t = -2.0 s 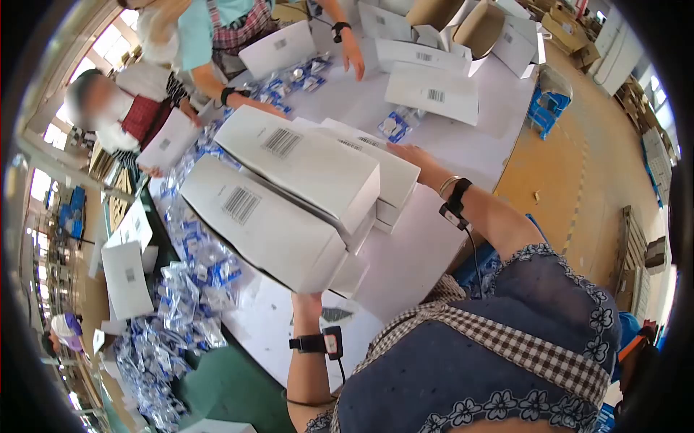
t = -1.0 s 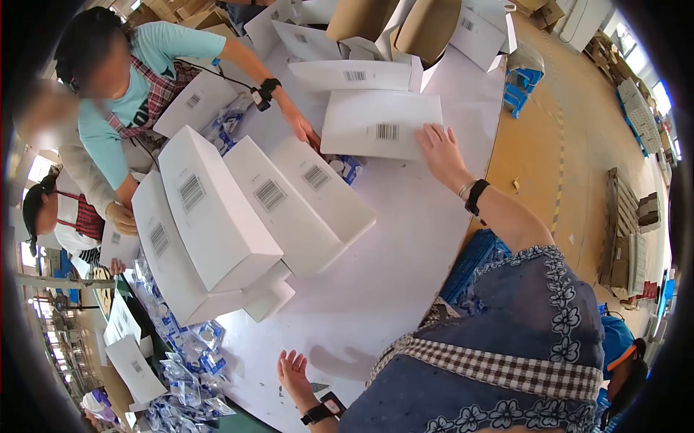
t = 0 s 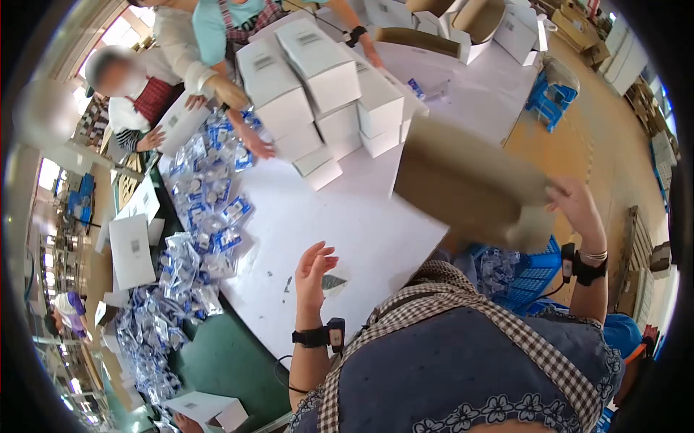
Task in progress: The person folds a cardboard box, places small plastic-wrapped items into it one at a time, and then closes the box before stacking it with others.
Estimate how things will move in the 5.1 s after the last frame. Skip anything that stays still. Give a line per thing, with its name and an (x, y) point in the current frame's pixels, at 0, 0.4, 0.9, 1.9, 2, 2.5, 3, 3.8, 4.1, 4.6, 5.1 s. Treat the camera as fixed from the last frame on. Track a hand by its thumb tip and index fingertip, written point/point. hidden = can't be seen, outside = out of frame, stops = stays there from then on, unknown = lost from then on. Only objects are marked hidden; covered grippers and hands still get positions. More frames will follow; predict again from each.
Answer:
open white cardboard box: (472, 184) (342, 265) (312, 249) (318, 278) (314, 272) (322, 265) (314, 240) (276, 258) (276, 258) (276, 258) (219, 239)
blue blister pack: (416, 89) (416, 89) (416, 89) (408, 92) (408, 91) (433, 100) (394, 201) (347, 227) stops
clear plastic blister pack: hidden hidden hidden hidden hidden (441, 122) (415, 221) (396, 225) (396, 225) (396, 225) (368, 248)
blue blister pack: hidden hidden hidden hidden hidden hidden hidden hidden (428, 99) (365, 170) (365, 170)
left hand: (322, 256)/(320, 241) (299, 280)/(277, 263) (267, 303)/(243, 299) (298, 295)/(275, 296) (298, 289)/(275, 288) (317, 278)/(291, 274) (365, 257)/(359, 231) (346, 277)/(321, 258) (342, 283)/(321, 266) (313, 280)/(296, 259) (260, 257)/(258, 260)
right hand: (548, 189)/(545, 184) (386, 238)/(373, 232) (445, 103)/(445, 95) (421, 94)/(425, 91) (420, 94)/(425, 93) (444, 105)/(444, 108) (412, 193)/(409, 194) (415, 100)/(403, 87) (427, 87)/(428, 87) (402, 184)/(401, 160) (392, 242)/(374, 219)

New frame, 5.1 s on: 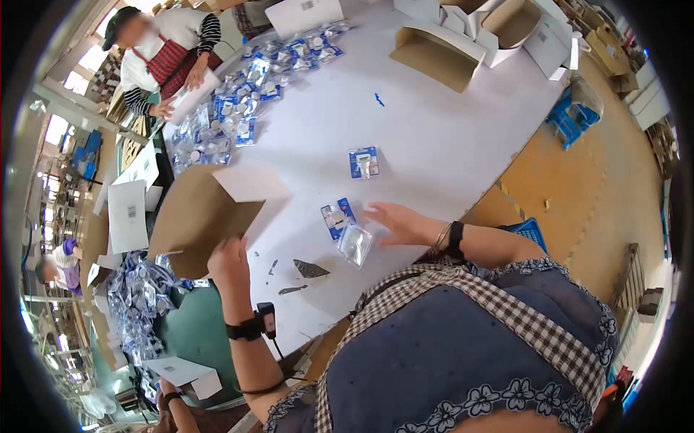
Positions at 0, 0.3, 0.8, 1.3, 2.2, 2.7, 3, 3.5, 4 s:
open white cardboard box: (206, 220) (370, 131) (447, 138) (463, 102) (434, 127) (435, 132) (452, 127) (441, 104) (446, 117)
clear plastic blister pack: (356, 245) (358, 239) (364, 228) hidden hidden hidden hidden hidden hidden
blue blister pack: hidden hidden hidden hidden hidden hidden hidden (269, 228) (423, 147)
left hand: (245, 241)/(244, 244) (396, 182)/(402, 176) (454, 195)/(463, 180) (354, 209)/(355, 188) (36, 288)/(37, 276) (226, 284)/(203, 279) (232, 281)/(218, 278) (260, 240)/(259, 235) (411, 160)/(406, 146)
right hand: (382, 241)/(366, 215) (446, 153)/(462, 103) (497, 115)/(495, 117) (516, 118)/(512, 122) (477, 102)/(470, 102) (478, 109)/(479, 110) (495, 102)/(497, 105) (486, 90)/(487, 91) (483, 94)/(481, 95)

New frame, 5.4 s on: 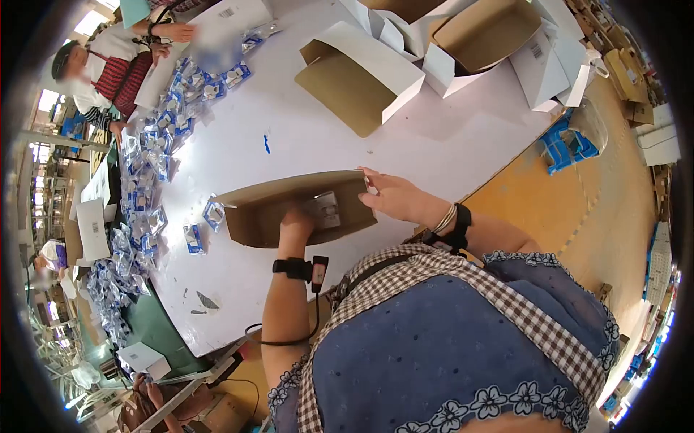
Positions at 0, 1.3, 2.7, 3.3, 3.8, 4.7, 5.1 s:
open white cardboard box: (295, 208) (289, 203) (410, 138) (411, 149) (414, 159) (399, 145) (402, 145)
blue blister pack: (323, 210) (354, 194) (438, 143) (462, 138) (458, 137) (451, 135) (451, 138)
blue blister pack: hidden hidden hidden hidden hidden (301, 224) (342, 253)
left hand: (318, 211)/(302, 200) (358, 205)/(354, 197) (419, 158)/(408, 154) (475, 146)/(463, 144) (271, 190)/(259, 186) (314, 229)/(307, 236) (360, 259)/(346, 260)
right hand: (362, 200)/(363, 172) (385, 233)/(356, 222) (485, 153)/(476, 138) (480, 141)/(465, 135) (472, 134)/(474, 128) (471, 142)/(471, 142) (465, 144)/(465, 142)

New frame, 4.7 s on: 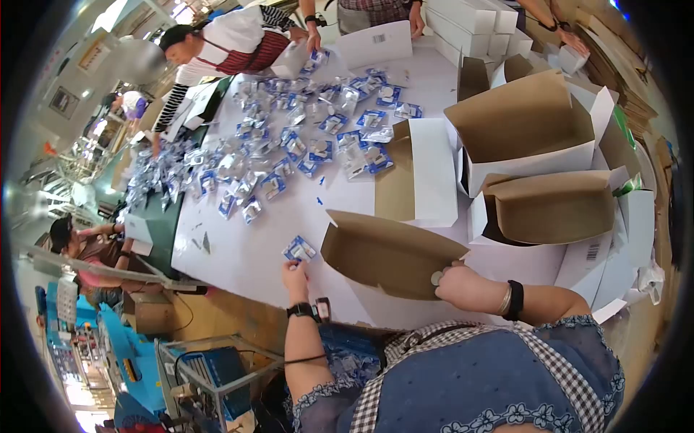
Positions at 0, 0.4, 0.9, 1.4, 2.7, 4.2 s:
blue blister pack: (299, 251) (302, 293) (335, 300) (409, 285) (409, 262) (437, 281)
left hand: (304, 262)/(297, 261) (310, 306)/(302, 299) (318, 327)/(303, 311) (389, 279)/(395, 273) (397, 261)/(392, 255) (429, 288)/(423, 263)
right hand: (451, 296)/(453, 296) (447, 293)/(450, 292) (451, 291)/(452, 292) (452, 294)/(451, 298) (450, 292)/(450, 294) (450, 285)/(434, 275)

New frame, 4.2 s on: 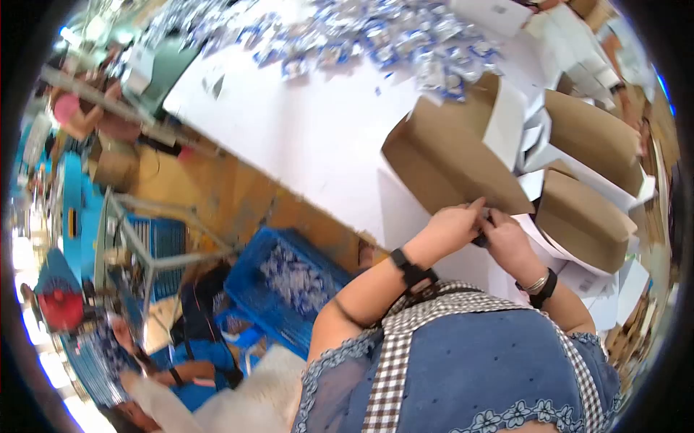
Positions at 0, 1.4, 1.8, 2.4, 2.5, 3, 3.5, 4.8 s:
open white cardboard box: (453, 168) (462, 171) (465, 174) (465, 172) (463, 171) (453, 165) (464, 173) (469, 169)
blue blister pack: hidden (380, 110) (475, 185) (480, 209) (479, 209) (484, 201) (482, 211) (489, 212)
blue blister pack: hidden hidden hidden hidden hidden (433, 60) (458, 153) (467, 201)
left hand: (472, 228)/(478, 199) (351, 97)/(353, 91) (470, 190)/(466, 186) (424, 81)/(426, 82) (411, 61)/(413, 55) (425, 72)/(428, 62) (434, 142)/(449, 142) (458, 198)/(457, 194)
right hand: (490, 235)/(482, 218) (493, 240)/(485, 220) (491, 242)/(483, 223) (495, 241)/(487, 214) (495, 241)/(488, 213) (498, 232)/(492, 206) (494, 241)/(487, 216) (490, 240)/(486, 218)

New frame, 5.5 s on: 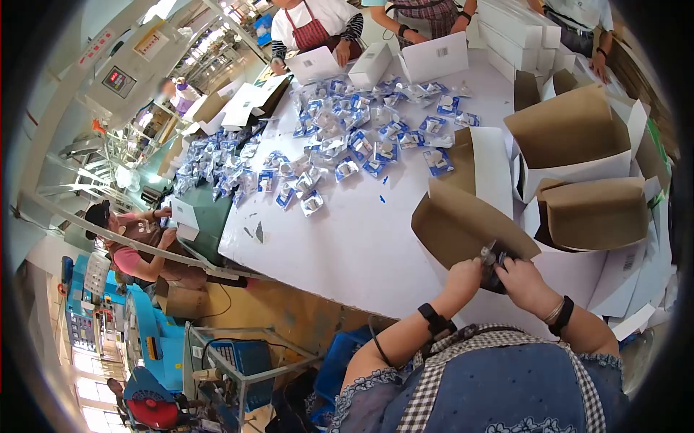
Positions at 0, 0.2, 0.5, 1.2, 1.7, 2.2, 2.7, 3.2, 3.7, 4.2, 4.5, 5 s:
open white cardboard box: (472, 233) (472, 231) (472, 234) (472, 234) (475, 250) (483, 254) (480, 252) (477, 257) (481, 253) (484, 252) (484, 252) (458, 256)
blue blister pack: (492, 261) (492, 262) (495, 263) (491, 256) (502, 265) (496, 264) (490, 263) (489, 260) (496, 267) (502, 273) (502, 273) (473, 265)
blue blister pack: (346, 169) (346, 169) (346, 169) (346, 169) (346, 169) (346, 169) (346, 169) (342, 164) (369, 253) (394, 306) hidden hidden
left hand: (480, 266)/(475, 267) (478, 269)/(475, 270) (480, 269)/(476, 266) (434, 246)/(414, 232) (460, 282)/(454, 267) (411, 278)/(412, 280) (351, 198)/(345, 190) (350, 177)/(344, 167) (359, 259)/(355, 248) (380, 297)/(373, 289) (411, 249)/(390, 256) (384, 253)/(384, 252)
right hand: (511, 284)/(500, 268) (512, 285)/(501, 270) (506, 288)/(498, 270) (495, 277)/(489, 264) (507, 281)/(497, 267) (514, 286)/(505, 273) (510, 287)/(500, 268) (512, 280)/(499, 266) (513, 285)/(502, 272) (511, 289)/(503, 272) (511, 289)/(503, 273) (490, 285)/(478, 267)

